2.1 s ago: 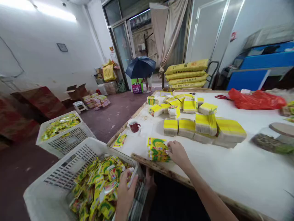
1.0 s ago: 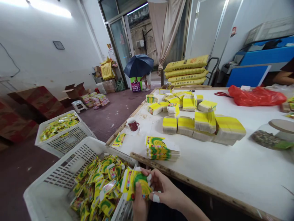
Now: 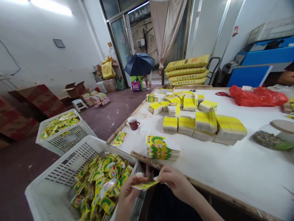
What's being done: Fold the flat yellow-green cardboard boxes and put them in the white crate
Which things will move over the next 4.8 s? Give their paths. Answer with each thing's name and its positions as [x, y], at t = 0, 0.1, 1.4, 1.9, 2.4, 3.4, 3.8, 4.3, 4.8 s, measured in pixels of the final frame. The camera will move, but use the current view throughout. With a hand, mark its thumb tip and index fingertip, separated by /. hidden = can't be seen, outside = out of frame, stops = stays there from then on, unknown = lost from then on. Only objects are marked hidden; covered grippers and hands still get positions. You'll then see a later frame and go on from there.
yellow-green cardboard box: [146, 185] [151, 204] [153, 183] [157, 186] [153, 181] [151, 174] [151, 179] [125, 170] hidden
left hand: [135, 186]/[139, 174] [143, 206]/[146, 174] [162, 187]/[148, 173] [164, 195]/[156, 174] [157, 188]/[149, 174] [146, 177]/[141, 171] [146, 177]/[142, 170] [121, 172]/[115, 173] [129, 173]/[124, 171]
right hand: [164, 178]/[155, 184] [162, 185]/[155, 194] [165, 176]/[157, 180] [154, 184]/[148, 167] [159, 189]/[151, 170] [158, 183]/[153, 173] [159, 187]/[155, 178] [159, 165]/[159, 148] [166, 147]/[165, 143]

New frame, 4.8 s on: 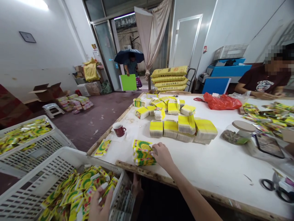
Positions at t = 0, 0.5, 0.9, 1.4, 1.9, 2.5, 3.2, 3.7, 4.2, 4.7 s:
yellow-green cardboard box: [144, 146] [144, 144] [120, 191] [122, 189] [130, 188] [134, 187] [138, 192] [146, 196] [141, 192] [140, 192]
left hand: [113, 188]/[107, 186] [122, 191]/[119, 182] [114, 188]/[126, 178] [118, 188]/[125, 186] [110, 188]/[111, 178] [145, 192]/[136, 179] [146, 195]/[130, 180] [152, 203]/[144, 187] [145, 198]/[139, 184] [144, 197]/[140, 181]
right hand: [152, 153]/[152, 149] [152, 154]/[152, 150] [139, 200]/[138, 191] [135, 211]/[136, 193] [147, 182]/[139, 184] [145, 190]/[137, 191] [146, 180]/[136, 188] [142, 186]/[138, 174] [148, 194]/[138, 176] [151, 198]/[140, 180]

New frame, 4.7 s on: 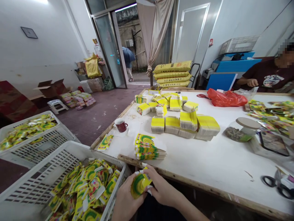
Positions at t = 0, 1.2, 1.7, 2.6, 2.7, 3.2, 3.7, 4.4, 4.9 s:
yellow-green cardboard box: [141, 184] [145, 175] [141, 179] [99, 179] hidden hidden hidden hidden hidden
yellow-green cardboard box: [146, 139] [146, 139] [146, 139] [146, 139] [147, 141] [138, 153] [127, 184] [140, 196] [136, 180]
left hand: [145, 188]/[141, 174] [142, 185]/[130, 172] [137, 179]/[132, 175] [96, 185]/[81, 188] [97, 186]/[81, 190] [126, 187]/[129, 171] [118, 192]/[135, 178] [151, 214]/[142, 178] [147, 189]/[130, 171]
right hand: [152, 190]/[141, 173] [151, 179]/[151, 163] [149, 186]/[145, 169] [155, 147]/[154, 143] [154, 145]/[155, 143] [150, 161]/[149, 154] [139, 199]/[138, 186] [146, 196]/[142, 200] [149, 185]/[150, 174]

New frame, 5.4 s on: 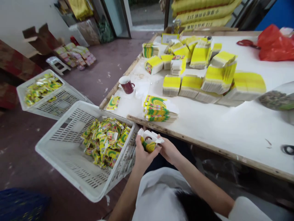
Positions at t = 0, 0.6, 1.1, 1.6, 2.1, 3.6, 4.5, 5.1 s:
yellow-green cardboard box: [149, 142] [153, 146] [151, 141] [149, 140] [151, 135] hidden hidden hidden
yellow-green cardboard box: [156, 102] [156, 102] [156, 102] [156, 102] [156, 102] [156, 102] [129, 142] [151, 151]
left hand: [158, 146]/[142, 131] [159, 154]/[156, 138] [153, 149]/[149, 136] [152, 146]/[146, 134] [149, 140]/[137, 130] unknown
right hand: [156, 136]/[152, 141] [151, 150]/[145, 134] [158, 145]/[149, 138] [155, 145]/[148, 136] [158, 140]/[154, 132] [165, 111]/[164, 107] [142, 156]/[144, 146] [161, 142]/[155, 146]

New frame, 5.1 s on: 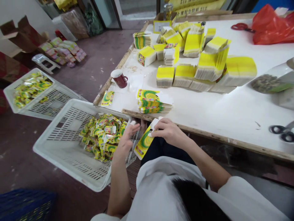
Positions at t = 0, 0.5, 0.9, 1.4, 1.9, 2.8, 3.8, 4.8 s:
yellow-green cardboard box: [146, 141] [146, 127] [148, 134] [152, 132] [150, 131] [152, 130] [152, 128] hidden
left hand: [133, 141]/[138, 125] [154, 136]/[140, 121] [157, 138]/[140, 124] [157, 142]/[151, 129] [151, 136]/[146, 127] [155, 139]/[147, 126] [146, 131]/[139, 126] [134, 130]/[130, 124]
right hand: [156, 131]/[150, 136] [154, 129]/[155, 123] [153, 127]/[147, 131] [149, 134]/[145, 124] [155, 132]/[150, 119] [159, 132]/[155, 131] [156, 132]/[156, 116] [156, 101]/[157, 97]

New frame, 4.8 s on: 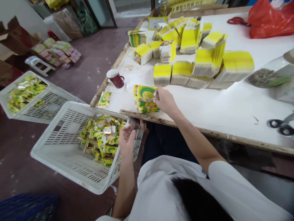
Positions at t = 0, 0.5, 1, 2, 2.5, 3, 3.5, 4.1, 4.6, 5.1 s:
yellow-green cardboard box: [146, 93] [124, 138] [138, 136] [147, 139] [149, 133] [148, 137] [147, 132] [147, 130] [110, 129] [104, 133]
left hand: [133, 130]/[129, 125] [112, 142]/[129, 132] [121, 138]/[127, 132] [155, 141]/[140, 130] [154, 141]/[148, 130] [155, 143]/[152, 130] [148, 139]/[140, 129] [150, 139]/[142, 127] [122, 135]/[104, 131] [139, 134]/[132, 125]
right hand: [154, 100]/[155, 96] [137, 153]/[139, 142] [147, 136]/[148, 138] [149, 131]/[147, 135] [149, 133]/[142, 130] [151, 141]/[141, 129] [156, 134]/[149, 132] [155, 135]/[151, 126] [154, 110]/[153, 103] [155, 104]/[155, 98]

